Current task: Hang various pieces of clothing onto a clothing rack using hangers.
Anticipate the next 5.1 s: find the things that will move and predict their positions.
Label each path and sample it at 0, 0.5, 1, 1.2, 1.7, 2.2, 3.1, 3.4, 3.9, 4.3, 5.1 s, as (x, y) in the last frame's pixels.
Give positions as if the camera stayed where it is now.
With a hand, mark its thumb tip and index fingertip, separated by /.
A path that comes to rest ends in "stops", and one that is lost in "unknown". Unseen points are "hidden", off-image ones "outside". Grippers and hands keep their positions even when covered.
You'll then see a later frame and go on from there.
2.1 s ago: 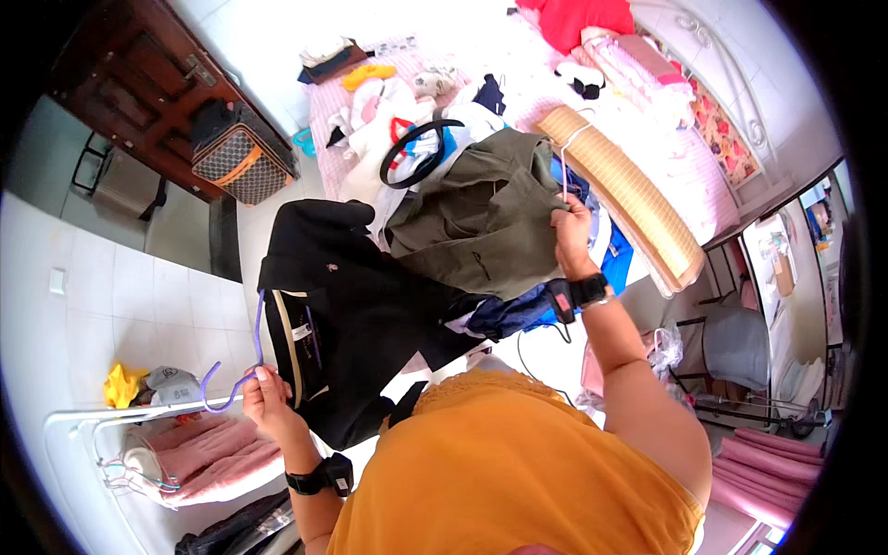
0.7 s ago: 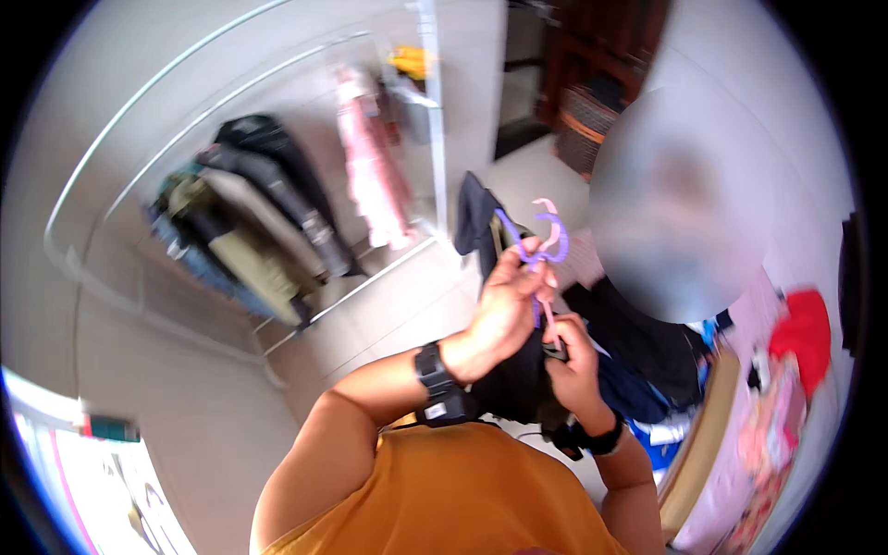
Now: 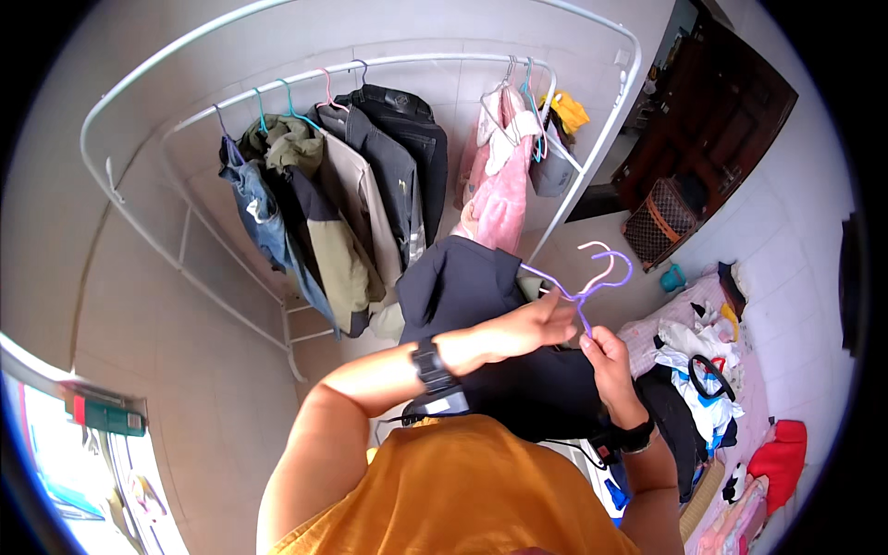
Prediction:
black top on purple hanger: (493, 326) (501, 323) (488, 270) (465, 210) (425, 171) (419, 191) (419, 191) (419, 191) hidden hidden hidden
olive jacket on pink hanger: (391, 316) (548, 315) (495, 253) (491, 302) (456, 245) (456, 254) (435, 226) (435, 226) (435, 226) (435, 226) hidden
black jacket with pink camouflage hood: (670, 423) (670, 423) (670, 423) (670, 423) (670, 423) (670, 423) (670, 423) (670, 423) (640, 429) (651, 431) (675, 443)
left hand: (572, 325)/(575, 287) (453, 186)/(453, 152) (401, 213)/(401, 208) (397, 223)/(401, 215) (402, 224)/(407, 215) (408, 227)/(416, 212) (413, 280)/(419, 267) (494, 332)/(494, 333) (582, 387)/(578, 388) (593, 400)/(588, 399) (709, 450)/(710, 448)
right hand: (582, 337)/(587, 347) (571, 313)/(572, 316) (511, 209)/(513, 216) (466, 133)/(471, 140) (406, 107)/(409, 112) (402, 110)/(401, 113) (512, 283)/(508, 276) (616, 478)/(618, 477) (659, 493)/(654, 498) (682, 473)/(681, 476) (678, 450)/(683, 452)

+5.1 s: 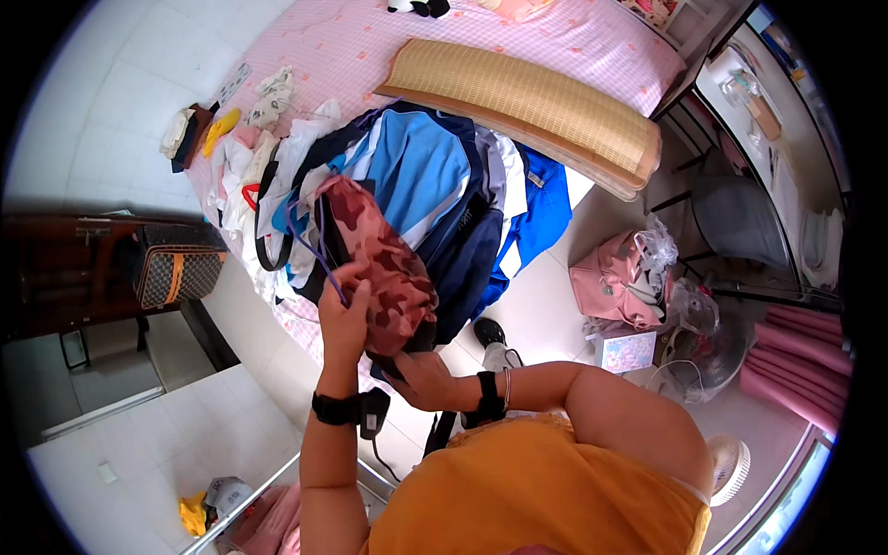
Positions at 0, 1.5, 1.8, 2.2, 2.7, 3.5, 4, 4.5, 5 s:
black jacket with pink camouflage hood: (382, 284) (389, 265) (339, 166) (344, 236) (374, 256) (381, 256) (376, 255) (384, 264) (373, 249)
purple hanger: (319, 250) (276, 288) (240, 323) (231, 285) (326, 201) (387, 260) (379, 164) (335, 199) (298, 172)
left hand: (365, 279)/(361, 267) (264, 300)/(286, 296) (232, 311)/(251, 310) (238, 275)/(259, 279) (324, 278)/(309, 279) (298, 246)/(295, 238) (318, 218)/(306, 221) (260, 240)/(252, 241) (266, 243)/(262, 239)
right hand: (390, 374)/(389, 359) (439, 190)/(432, 178) (224, 54)/(196, 65) (328, 335)/(327, 316) (392, 262)/(390, 263) (414, 252)/(409, 249) (392, 194)/(397, 164) (485, 246)/(474, 232) (381, 176)/(356, 137)

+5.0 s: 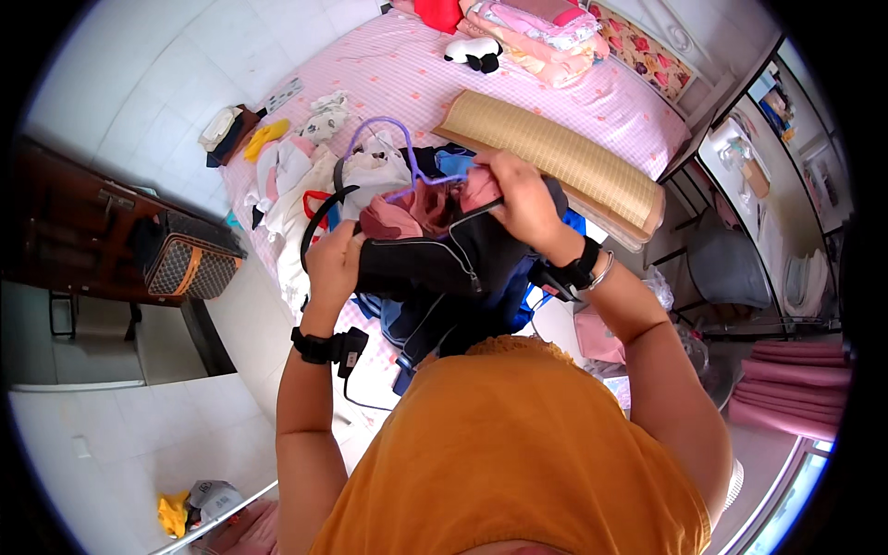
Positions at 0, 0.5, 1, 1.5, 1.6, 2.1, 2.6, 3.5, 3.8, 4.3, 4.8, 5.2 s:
black jacket with pink camouflage hood: (444, 261) (432, 250) (452, 256) (451, 247) (451, 244) (452, 250) (433, 281) (432, 283) (438, 265) (418, 286) (413, 293) (411, 299)
purple hanger: (419, 178) (454, 157) hidden hidden hidden hidden hidden hidden (451, 204) (262, 295) (233, 342) (235, 371)
gray and navy jacket on blue hanger: hidden hidden hidden hidden hidden hidden (526, 198) (526, 198) (526, 198) (526, 198) (515, 212) (514, 221)
left hand: (366, 233)/(360, 229) (440, 273)/(414, 257) (448, 292)/(452, 289) (453, 294)/(457, 289) (454, 295)/(458, 289) (432, 290)/(433, 297) (389, 326)/(388, 330) (366, 340)/(366, 340) (363, 313)/(357, 311) (270, 277)/(282, 281) (246, 324)/(264, 327) (247, 351)/(266, 355)
right hand: (488, 195)/(479, 162) (492, 202)/(490, 192) (495, 231)/(506, 226) (469, 286)/(463, 279) (471, 285)/(466, 278) (491, 210)/(491, 208) (472, 227)/(476, 221) (463, 275)/(462, 275) (458, 225)/(454, 232) (492, 227)/(486, 218) (511, 204)/(528, 204) (510, 203)/(522, 202)

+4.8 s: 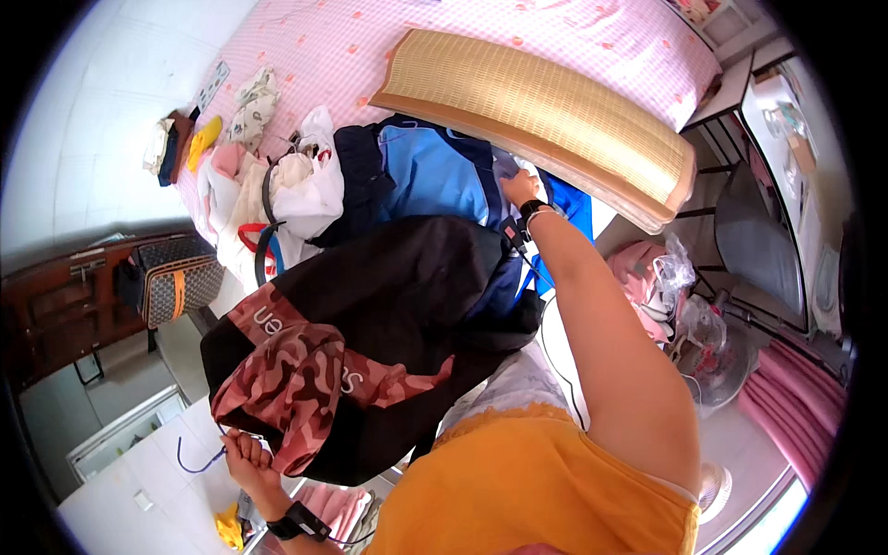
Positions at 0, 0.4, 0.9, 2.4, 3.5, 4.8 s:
black jacket with pink camouflage hood: (375, 340) (375, 343) (362, 348) (238, 381) (192, 384) (212, 387)
purple hanger: (215, 455) (227, 472) (231, 468) (257, 404) (198, 426) (236, 405)
gray and navy jacket on blue hanger: (502, 187) (503, 196) (467, 223) (314, 387) (294, 420) (321, 435)
left hand: (219, 432)/(234, 430) (230, 449)/(246, 449) (236, 443)/(251, 445) (273, 393)/(272, 388) (209, 415)/(214, 392) (251, 399)/(250, 388)
right hand: (497, 176)/(520, 169) (497, 171)/(513, 165) (461, 199)/(465, 197) (344, 452)/(324, 425) (322, 351)/(315, 338) (328, 414)/(331, 403)

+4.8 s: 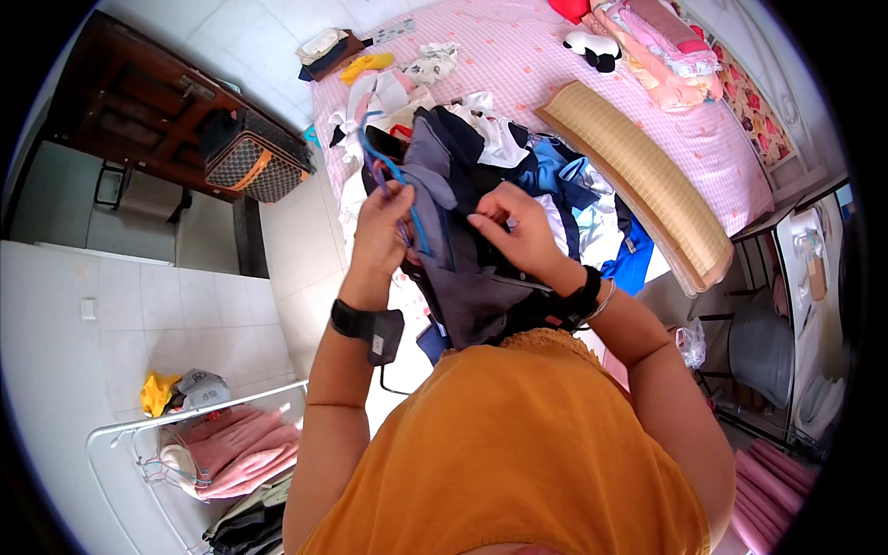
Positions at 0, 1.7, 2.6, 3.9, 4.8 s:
black jacket with pink camouflage hood: (382, 153) (365, 178) (377, 175) (321, 123) (365, 218)
purple hanger: (384, 183) (317, 230) (337, 235) (316, 148) (417, 190)
gray and navy jacket on blue hanger: (465, 236) (462, 255) (469, 252) (425, 199) (472, 243)
folded bamboo mat: (641, 178) (635, 186) (669, 191) stops
royal blue jacket on pink hanger: (629, 253) (629, 253) (628, 257) (583, 146) (459, 203)
left hand: (411, 182)/(412, 177) (353, 226)/(356, 227) (368, 232)/(371, 230) (348, 146)/(358, 147) (430, 179)/(444, 177)
right hand: (473, 229)/(484, 221) (663, 219)/(664, 222) (631, 225)/(630, 233) (651, 130)/(643, 106) (523, 290)/(525, 277)

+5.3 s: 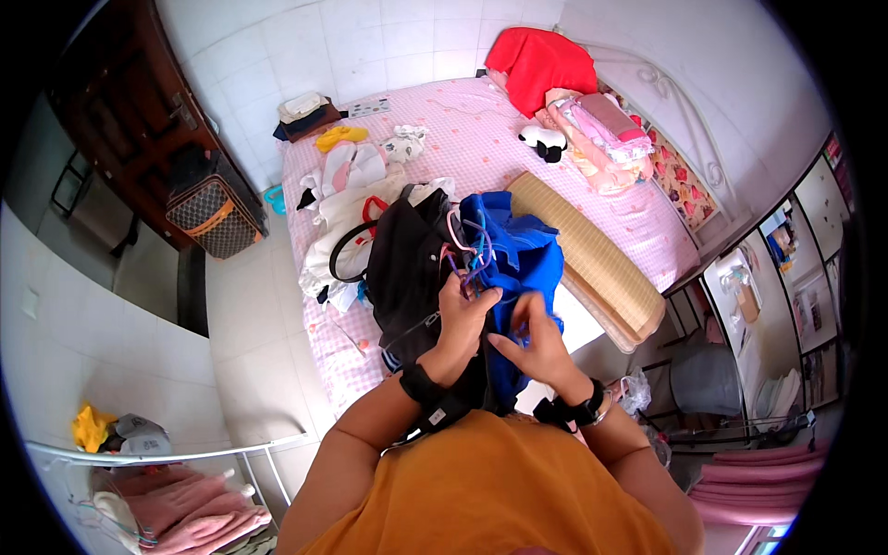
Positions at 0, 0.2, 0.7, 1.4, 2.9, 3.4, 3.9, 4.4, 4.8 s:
black jacket with pink camouflage hood: (402, 271) (424, 272) (567, 269) outside (339, 337) outside hidden hidden hidden
purple hanger: (469, 271) (500, 276) (698, 167) hidden hidden hidden outside outside hidden
gray and navy jacket on blue hanger: (486, 347) (488, 233) (659, 132) hidden (428, 334) (412, 532) hidden hidden hidden
royal blue jacket on pink hanger: (524, 264) (549, 273) (731, 247) hidden (637, 409) (525, 453) (397, 432) (338, 466) (326, 482)
left hand: (500, 286)/(486, 269) (521, 293)/(510, 273) (693, 253)/(686, 174) unknown
right hand: (497, 343)/(512, 310) (488, 321)/(515, 282) (659, 241)/(696, 172) unknown

